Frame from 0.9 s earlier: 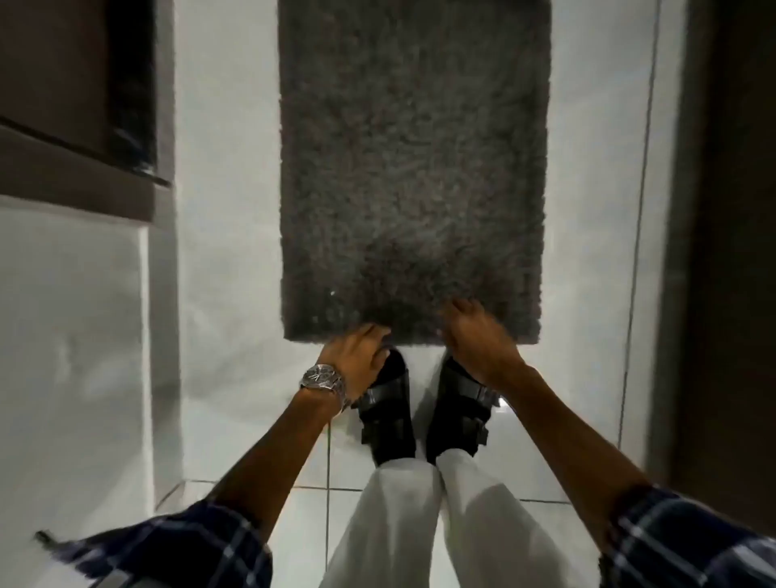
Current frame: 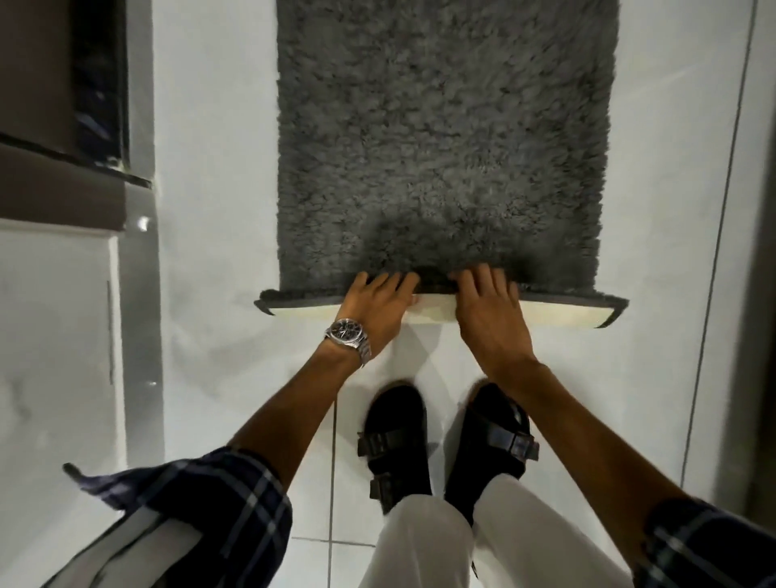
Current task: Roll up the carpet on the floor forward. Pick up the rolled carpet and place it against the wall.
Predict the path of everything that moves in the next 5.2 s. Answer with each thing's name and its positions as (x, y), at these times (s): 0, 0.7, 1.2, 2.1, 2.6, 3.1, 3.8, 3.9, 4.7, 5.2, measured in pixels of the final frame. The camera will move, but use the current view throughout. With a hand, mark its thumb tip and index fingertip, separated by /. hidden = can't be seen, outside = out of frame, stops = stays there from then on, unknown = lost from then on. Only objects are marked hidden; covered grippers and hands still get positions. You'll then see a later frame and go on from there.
dark gray shaggy carpet with cream backing: (443, 164) (441, 91) (453, 27) outside outside outside outside outside outside outside
left hand: (406, 297)/(408, 282) (408, 289)/(412, 229) (426, 207)/(415, 155) (455, 45)/outside outside outside outside outside unknown
right hand: (473, 306)/(461, 283) (446, 260)/(445, 223) (446, 214)/(444, 151) (456, 30)/outside outside outside outside outside outside outside

